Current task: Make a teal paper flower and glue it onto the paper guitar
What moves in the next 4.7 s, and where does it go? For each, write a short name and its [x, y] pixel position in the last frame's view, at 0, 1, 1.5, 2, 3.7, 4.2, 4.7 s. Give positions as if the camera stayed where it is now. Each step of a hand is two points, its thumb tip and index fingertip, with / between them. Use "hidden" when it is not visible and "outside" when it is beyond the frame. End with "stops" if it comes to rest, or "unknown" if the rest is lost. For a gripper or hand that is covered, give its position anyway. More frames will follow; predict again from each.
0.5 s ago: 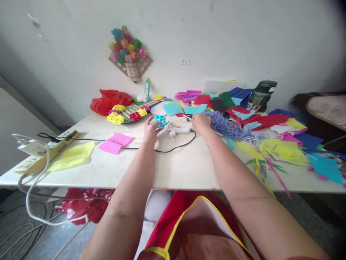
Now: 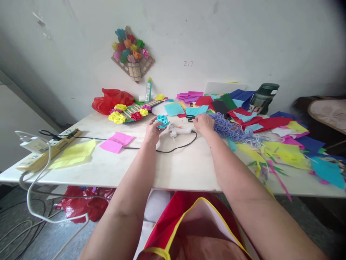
teal paper flower: [162, 122] [171, 122] [171, 123] [156, 128] [152, 133] stops
green paper guitar with flowers: [134, 111] [134, 111] [134, 111] [134, 111] [132, 110] [132, 110] [131, 103]
left hand: [162, 123]/[158, 117] [171, 126]/[167, 114] [145, 119]/[146, 119] [129, 121]/[128, 123] [116, 129]/[116, 128] [118, 129]/[116, 128] [122, 121]/[124, 119]
right hand: [194, 120]/[195, 120] [172, 125]/[171, 117] [172, 124]/[171, 117] [157, 128]/[154, 124] [128, 123]/[127, 122] [128, 121]/[126, 119] [130, 113]/[131, 112]

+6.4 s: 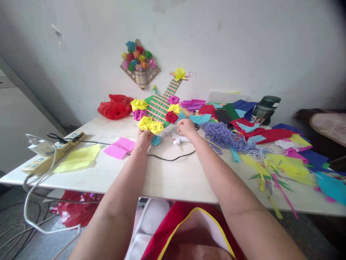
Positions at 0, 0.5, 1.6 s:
right hand: [178, 125]/[175, 127] [184, 142]/[183, 134] unknown

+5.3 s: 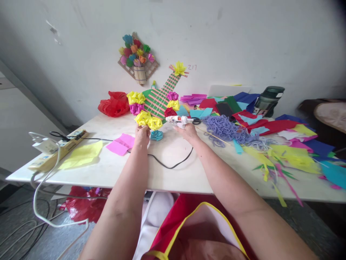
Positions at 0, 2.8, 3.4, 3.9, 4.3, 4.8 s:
green paper guitar with flowers: [157, 103] [154, 102] [154, 102] [153, 101] [148, 99] [145, 99]
white hot glue gun: [180, 121] [178, 122] [180, 121] [180, 121] [181, 123] [177, 130]
left hand: [151, 124]/[145, 121] [149, 123]/[143, 121] [149, 124]/[143, 121] [149, 124]/[142, 120] [145, 124]/[139, 122] [144, 123]/[137, 120]
right hand: [174, 127]/[177, 125] [172, 129]/[174, 126] [174, 127]/[178, 125] [174, 128]/[178, 126] [176, 128]/[181, 127] [180, 133]/[182, 129]

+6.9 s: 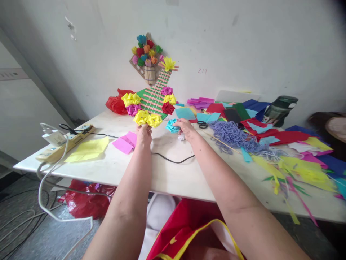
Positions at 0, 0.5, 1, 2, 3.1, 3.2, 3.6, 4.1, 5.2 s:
teal paper flower: [172, 126] [173, 125] [174, 123] [170, 124] [173, 121] [173, 120] stops
green paper guitar with flowers: [152, 100] [156, 101] [159, 101] [161, 101] [163, 100] stops
left hand: [151, 121]/[144, 119] [153, 122]/[146, 119] [154, 124]/[147, 121] [154, 125]/[148, 123] [156, 124]/[149, 121] stops

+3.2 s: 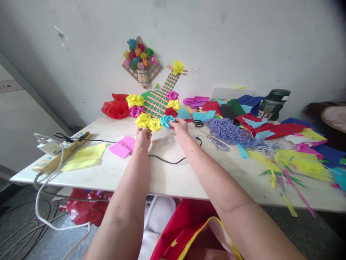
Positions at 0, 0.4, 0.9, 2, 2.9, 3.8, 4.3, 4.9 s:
green paper guitar with flowers: [156, 102] [157, 102] [157, 101] [157, 101] [157, 102] [161, 102] stops

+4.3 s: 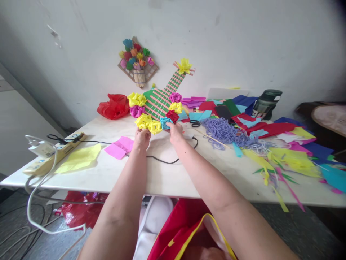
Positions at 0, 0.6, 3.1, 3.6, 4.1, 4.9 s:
right hand: [166, 122]/[167, 121] [166, 124]/[168, 122] [168, 124]/[175, 116] [167, 124]/[179, 116] [184, 123]/[182, 120] [204, 127]/[201, 127]

